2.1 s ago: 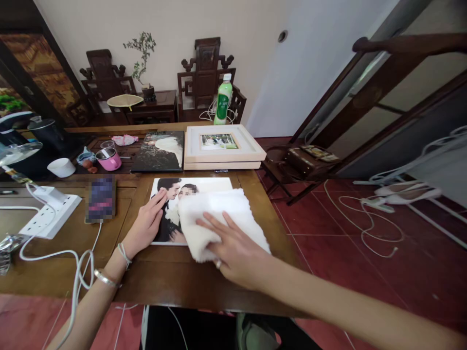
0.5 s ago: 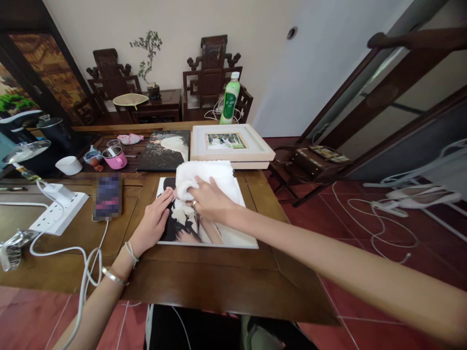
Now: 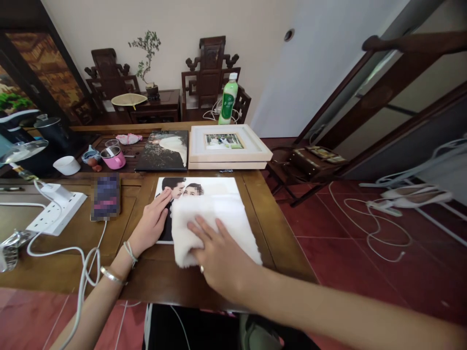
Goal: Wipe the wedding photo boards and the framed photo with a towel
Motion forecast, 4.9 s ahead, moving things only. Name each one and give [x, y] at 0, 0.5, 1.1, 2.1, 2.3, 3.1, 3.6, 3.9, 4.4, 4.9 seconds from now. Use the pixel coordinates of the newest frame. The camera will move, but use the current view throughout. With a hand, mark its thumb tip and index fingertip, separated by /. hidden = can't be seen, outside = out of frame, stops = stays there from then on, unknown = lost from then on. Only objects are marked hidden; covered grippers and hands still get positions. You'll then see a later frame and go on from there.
white fluffy towel: [215, 229] [200, 185] [215, 204] [208, 186] [181, 177] [235, 193] [236, 201] [241, 247] [228, 180] [230, 246]
right hand: [199, 261]/[189, 254] [188, 207]/[176, 198] [208, 232]/[196, 226] [196, 198]/[183, 200] [168, 188]/[163, 191] [234, 215]/[225, 215] [229, 227]/[219, 226] [234, 289]/[230, 294] [223, 194]/[214, 197] [222, 293]/[212, 287]

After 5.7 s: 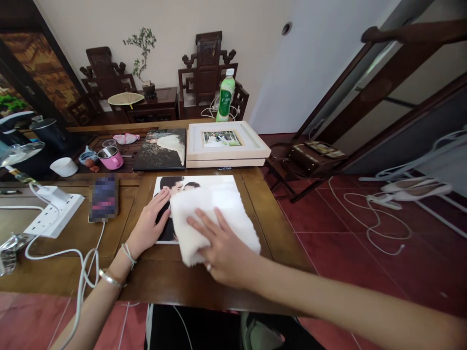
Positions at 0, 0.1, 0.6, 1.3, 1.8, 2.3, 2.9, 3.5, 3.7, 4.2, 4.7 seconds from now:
white fluffy towel: [213, 223] [215, 247] [209, 181] [216, 228] [204, 184] [214, 228] [189, 226] [207, 192] [180, 181] [226, 182] [241, 222]
left hand: [171, 209]/[175, 193] [170, 210]/[175, 193] [171, 210]/[175, 194] [171, 210]/[174, 193] [169, 212]/[174, 193] [168, 212]/[175, 193] [156, 206]/[161, 184] [174, 215]/[179, 199] [175, 215]/[182, 201] [174, 214]/[178, 197] [174, 213]/[174, 192]
right hand: [204, 262]/[196, 257] [202, 290]/[201, 285] [195, 200]/[187, 196] [200, 267]/[193, 258] [189, 202]/[181, 198] [202, 266]/[191, 257] [188, 269]/[172, 259] [192, 205]/[184, 204] [163, 193]/[160, 195] [215, 187]/[213, 191] [232, 253]/[221, 253]

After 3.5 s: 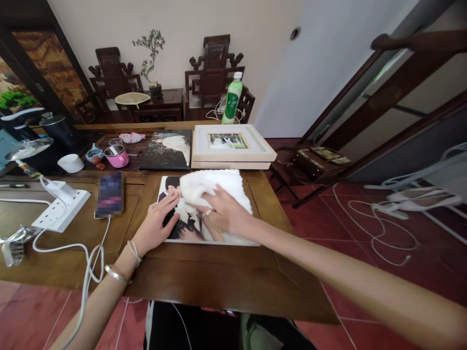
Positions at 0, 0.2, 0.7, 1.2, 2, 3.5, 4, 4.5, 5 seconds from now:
white fluffy towel: [214, 193] [187, 180] [232, 183] [246, 223] [234, 185] [232, 237] [216, 181] [220, 240] [206, 184]
right hand: [198, 205]/[189, 203] [169, 191]/[166, 193] [222, 187]/[219, 192] [237, 254]/[226, 253] [222, 197]/[215, 198] [227, 276]/[203, 260] [204, 197]/[195, 197] [201, 282]/[191, 266] [197, 205]/[184, 201]

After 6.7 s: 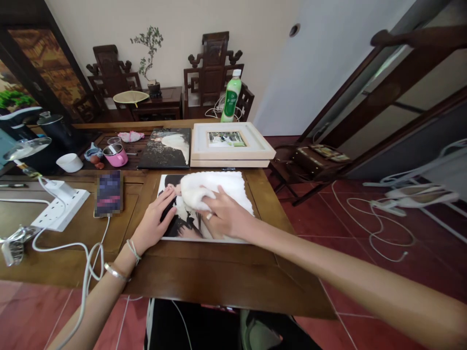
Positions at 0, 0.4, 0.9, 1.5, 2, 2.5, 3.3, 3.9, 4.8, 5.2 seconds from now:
white fluffy towel: [215, 194] [186, 176] [232, 181] [236, 210] [233, 193] [233, 190] [223, 180] [226, 234] [216, 206] [216, 220]
right hand: [201, 209]/[192, 209] [169, 186]/[167, 189] [227, 185]/[228, 191] [233, 232]/[221, 232] [224, 202]/[223, 206] [229, 203]/[225, 206] [218, 194]/[210, 193] [223, 270]/[201, 258] [209, 241]/[196, 234] [208, 254]/[193, 245]

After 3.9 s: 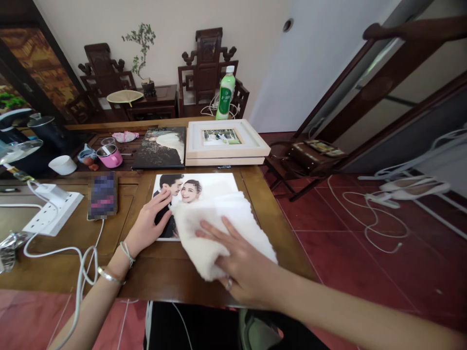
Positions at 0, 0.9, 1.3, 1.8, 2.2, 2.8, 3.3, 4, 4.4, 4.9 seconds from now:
white fluffy towel: [222, 233] [212, 206] [211, 220] [200, 184] [215, 246] [191, 199] [215, 220] [193, 179] [231, 179] [233, 240]
right hand: [219, 270]/[197, 258] [204, 240]/[191, 234] [204, 254]/[189, 245] [193, 207]/[179, 201] [195, 286]/[187, 272] [184, 229]/[174, 223] [216, 254]/[193, 243] [188, 196]/[176, 197] [233, 192]/[223, 194] [232, 279]/[203, 266]

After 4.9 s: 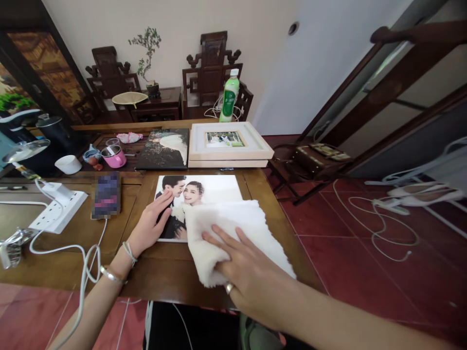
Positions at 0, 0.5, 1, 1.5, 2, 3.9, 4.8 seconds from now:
white fluffy towel: [235, 243] [228, 181] [219, 229] [187, 203] [230, 203] hidden [324, 130]
white wedding photo board with yellow stand: [204, 209] [204, 209] [204, 209] [204, 209] [204, 209] hidden [195, 222]
left hand: [172, 209]/[179, 195] [172, 210]/[177, 193] [169, 209]/[175, 191] [154, 203]/[157, 181] [174, 212]/[179, 194] [144, 213]/[146, 188] [148, 202]/[156, 199]
right hand: [233, 282]/[204, 267] [224, 202]/[210, 198] [216, 268]/[200, 262] [180, 235]/[171, 230] [225, 230]/[209, 224] unknown

